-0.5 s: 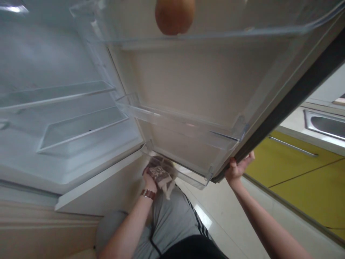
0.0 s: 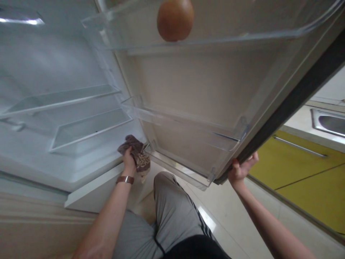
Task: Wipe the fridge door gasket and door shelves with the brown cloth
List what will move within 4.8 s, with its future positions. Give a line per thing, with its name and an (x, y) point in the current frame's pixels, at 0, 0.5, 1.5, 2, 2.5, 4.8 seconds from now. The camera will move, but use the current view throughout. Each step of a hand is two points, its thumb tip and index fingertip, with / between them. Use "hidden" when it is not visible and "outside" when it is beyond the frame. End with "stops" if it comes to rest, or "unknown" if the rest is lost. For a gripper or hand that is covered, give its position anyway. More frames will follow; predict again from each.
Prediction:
brown patterned cloth: (136, 153) (145, 157) (173, 168) (186, 174) (178, 168) (179, 162)
fridge door with clear shelves: (189, 99) (188, 98) (185, 95) (184, 94) (188, 95) (186, 90)
left hand: (131, 147)/(133, 145) (139, 151)/(140, 149) (194, 172)/(190, 173) (204, 177)/(198, 176) (191, 168)/(187, 168) (195, 165)/(189, 165)
right hand: (235, 161)/(250, 148) (234, 159)/(250, 147) (233, 160)/(252, 148) (233, 159)/(251, 147) (233, 158)/(252, 146) (276, 155)/(318, 143)

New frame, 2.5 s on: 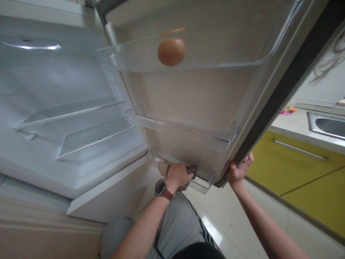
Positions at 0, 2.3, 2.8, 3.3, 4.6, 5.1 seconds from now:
brown patterned cloth: (178, 173) (179, 167) (178, 171) (196, 187) (149, 182) (160, 189)
left hand: (190, 172)/(186, 173) (194, 169)/(189, 169) (184, 160)/(179, 162) (211, 179)/(207, 184) (145, 167)/(146, 168) unknown
right hand: (230, 161)/(248, 149) (264, 156)/(299, 143) (233, 151)/(260, 138) (232, 154)/(259, 141) unknown

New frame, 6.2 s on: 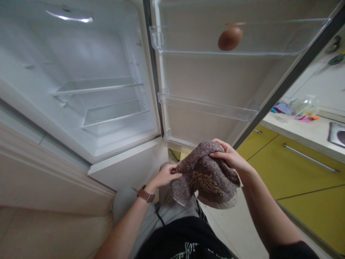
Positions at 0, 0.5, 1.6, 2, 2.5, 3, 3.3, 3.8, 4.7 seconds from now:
brown patterned cloth: (206, 175) (195, 174) (176, 168) (177, 185) (231, 150) (209, 148) (190, 143) (176, 141) (269, 157)
right hand: (210, 155)/(209, 148) (203, 162)/(200, 153) (183, 193)/(179, 181) (186, 186)/(182, 170) (231, 158)/(230, 155) (205, 150)/(207, 152) (187, 145)/(189, 146) (172, 144)/(174, 145) (286, 151)/(283, 150)

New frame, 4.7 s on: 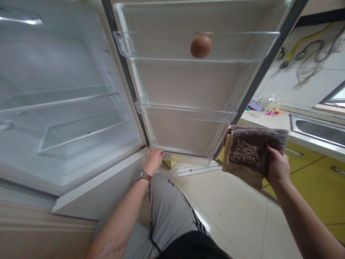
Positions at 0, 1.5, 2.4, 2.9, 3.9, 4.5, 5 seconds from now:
brown patterned cloth: (252, 153) hidden (209, 155) (202, 159) (222, 147) (216, 156) (189, 170)

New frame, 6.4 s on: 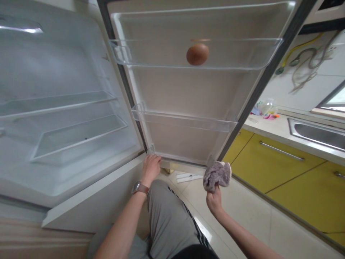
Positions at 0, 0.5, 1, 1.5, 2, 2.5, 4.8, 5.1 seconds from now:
brown patterned cloth: (217, 176) (193, 174) (201, 171) (202, 160) (178, 168) (193, 168) hidden (161, 197)
fridge door with clear shelves: (189, 94) (190, 94) (190, 93) (190, 96) (185, 99) (188, 97) (188, 102) (188, 102)
left hand: (160, 161)/(162, 163) (161, 161)/(162, 163) (162, 161)/(163, 163) (162, 161)/(163, 162) (156, 163)/(157, 165) (155, 163)/(157, 166) (134, 187)/(147, 188) (140, 190)/(156, 189)
right hand: (208, 188)/(206, 183) (186, 188)/(181, 181) (200, 181)/(198, 178) (195, 159)/(198, 162) (168, 163)/(169, 166) (186, 162)/(187, 167) unknown

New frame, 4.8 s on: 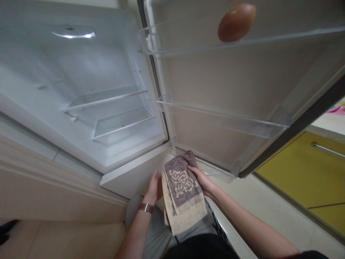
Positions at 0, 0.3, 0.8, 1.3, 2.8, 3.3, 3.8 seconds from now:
brown patterned cloth: hidden (183, 184) (181, 179) (152, 144) hidden (200, 183) (175, 155)
fridge door with clear shelves: (221, 90) (221, 90) (221, 90) hidden (207, 97) stops
left hand: (159, 170)/(170, 173) (164, 174)/(178, 176) (176, 177)/(175, 172) (157, 148)/(154, 145) unknown

